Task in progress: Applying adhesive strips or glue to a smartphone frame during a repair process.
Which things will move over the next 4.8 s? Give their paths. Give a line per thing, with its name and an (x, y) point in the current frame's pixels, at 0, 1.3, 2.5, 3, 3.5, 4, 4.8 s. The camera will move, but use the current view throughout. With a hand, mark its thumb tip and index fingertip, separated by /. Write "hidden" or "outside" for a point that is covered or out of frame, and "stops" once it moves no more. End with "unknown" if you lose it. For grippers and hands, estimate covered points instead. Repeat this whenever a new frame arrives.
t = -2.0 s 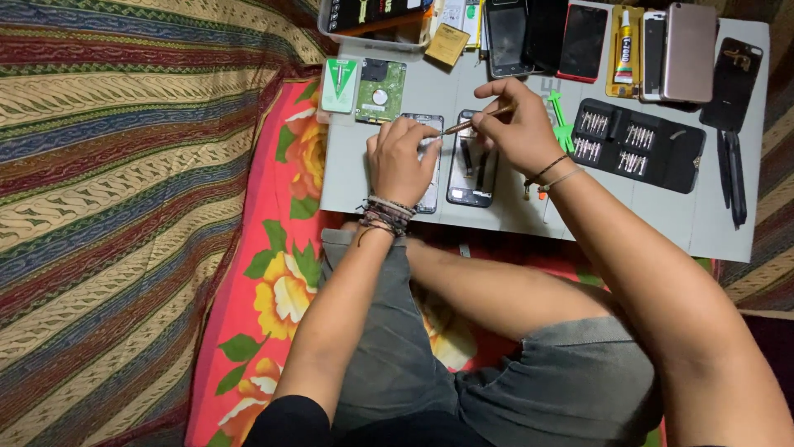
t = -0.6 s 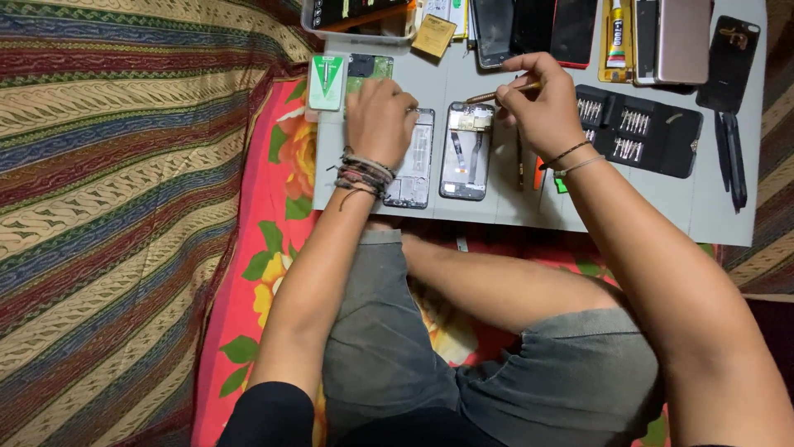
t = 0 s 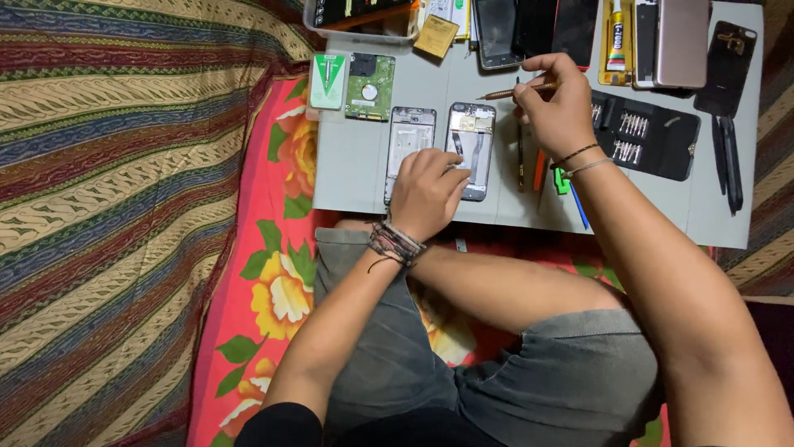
copper precision screwdriver: (515, 91) (519, 97) (502, 106) (494, 114) (495, 112) (496, 115) (502, 114)
left hand: (463, 181)/(467, 173) (480, 188)/(466, 145) (481, 188)/(466, 146) (479, 188)/(465, 146) (479, 188)/(465, 147) (480, 188)/(467, 147) (476, 190)/(460, 140)
right hand: (522, 89)/(525, 69) (519, 103)/(516, 79) (508, 108)/(502, 85) (498, 113)/(493, 95) (501, 110)/(498, 92) (510, 111)/(499, 104) (514, 110)/(506, 101)

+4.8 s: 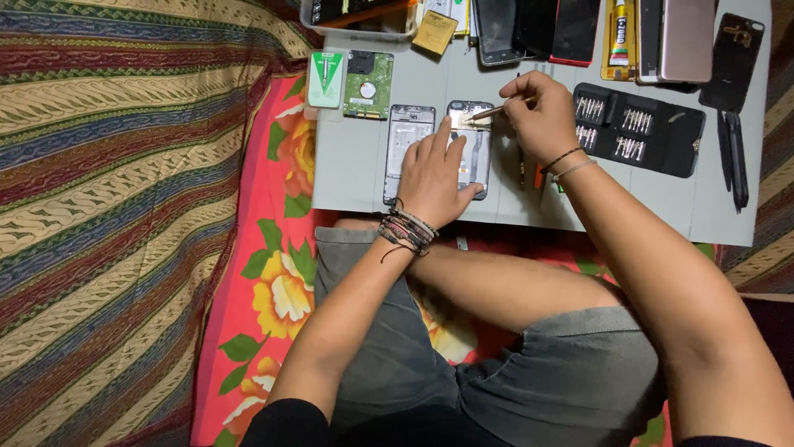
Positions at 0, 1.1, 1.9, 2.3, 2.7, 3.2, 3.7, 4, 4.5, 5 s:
copper precision screwdriver: (501, 108) (495, 113) (492, 115) (492, 116) (510, 103) (515, 101) (516, 98) (518, 100) (517, 113) (525, 106)
left hand: (476, 186)/(459, 136) (480, 186)/(461, 139) (479, 184)/(460, 140) (480, 185)/(454, 132) (479, 182)/(450, 125) (443, 139)/(442, 110) (450, 119)/(450, 122) (431, 122)/(433, 113) (445, 138)/(450, 126) (460, 134)/(462, 131)
right hand: (513, 104)/(505, 95) (507, 108)/(496, 99) (502, 109)/(494, 100) (501, 109)/(494, 101) (521, 97)/(514, 90) (523, 94)/(518, 88) (525, 92)/(520, 86) (528, 95)/(520, 88) (544, 95)/(529, 93) (547, 95)/(535, 85)

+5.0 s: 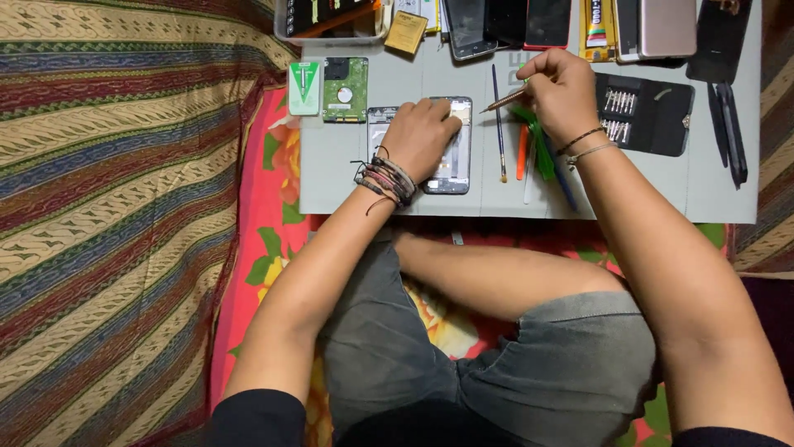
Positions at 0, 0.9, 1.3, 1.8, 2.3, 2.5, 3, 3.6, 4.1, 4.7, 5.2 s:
copper precision screwdriver: (512, 97) (514, 92) (516, 86) (504, 96) (500, 97) (497, 98) (492, 100) (484, 93) (490, 93) (494, 94) (502, 96)
left hand: (447, 130)/(449, 127) (442, 127)/(451, 121) (439, 137)/(442, 118) (479, 182)/(471, 141) (481, 183)/(472, 142) (482, 182)/(472, 143) (483, 184)/(470, 146) (482, 184)/(469, 149) (482, 184)/(470, 144) stops
right hand: (534, 83)/(521, 74) (534, 82)/(520, 73) (535, 79)/(525, 68) (508, 94)/(504, 88) (506, 97)/(497, 88) (500, 101)/(491, 86) (495, 98)/(488, 85) (480, 86)/(486, 72) (489, 87)/(494, 78) (506, 99)/(489, 84) (510, 97)/(502, 88)

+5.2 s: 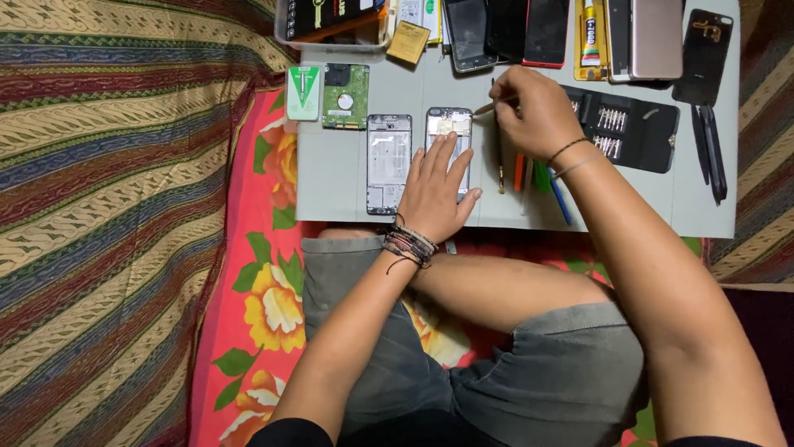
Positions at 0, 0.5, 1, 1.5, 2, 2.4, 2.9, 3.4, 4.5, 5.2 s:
copper precision screwdriver: (498, 104) (507, 104) (508, 105) (489, 111) (459, 118) (468, 117) (496, 92) (500, 101) (475, 106) (474, 106)
left hand: (476, 189)/(467, 148) (477, 188)/(467, 148) (478, 189)/(467, 149) (443, 156)/(430, 125) (391, 148)/(393, 144) (372, 148)/(371, 149) (382, 145)/(387, 129) (472, 173)/(456, 134) stops
right hand: (505, 105)/(498, 97) (517, 105)/(511, 95) (515, 107)/(508, 95) (500, 109)/(491, 96) (470, 117)/(459, 109) (476, 116)/(467, 109) (499, 99)/(496, 84) (503, 107)/(498, 98) (484, 108)/(476, 103) (484, 109)/(477, 105)

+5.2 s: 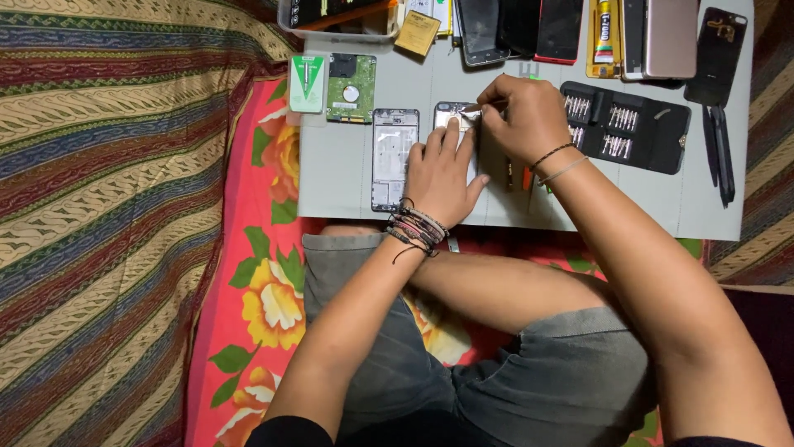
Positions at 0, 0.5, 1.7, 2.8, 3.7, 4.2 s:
copper precision screwdriver: (484, 106) (459, 97) (464, 96) (497, 96) (496, 100) (493, 94)
left hand: (484, 175)/(465, 129) (475, 176)/(465, 129) (483, 178)/(459, 147) (471, 176)/(462, 132) (444, 125)/(447, 112) (414, 128)/(412, 128)
right hand: (494, 109)/(486, 104) (458, 91)/(476, 89) (474, 95)/(473, 85) (504, 90)/(499, 85) (499, 93)/(496, 88) (494, 88)/(491, 85)

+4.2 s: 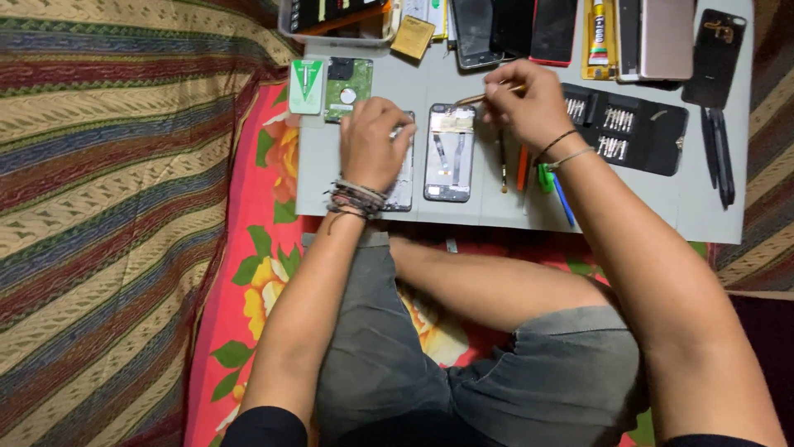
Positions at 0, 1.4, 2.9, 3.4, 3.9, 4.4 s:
copper precision screwdriver: (489, 94) (486, 97) (482, 96) (470, 95) (458, 92) (460, 92)
left hand: (410, 128)/(408, 128) (451, 160)/(439, 125) (450, 166)/(441, 128) stops
right hand: (490, 88)/(487, 85) (492, 95)/(486, 86) (491, 91)/(484, 85) (483, 95)/(469, 86) (469, 91)/(462, 73) (468, 85)/(455, 70)

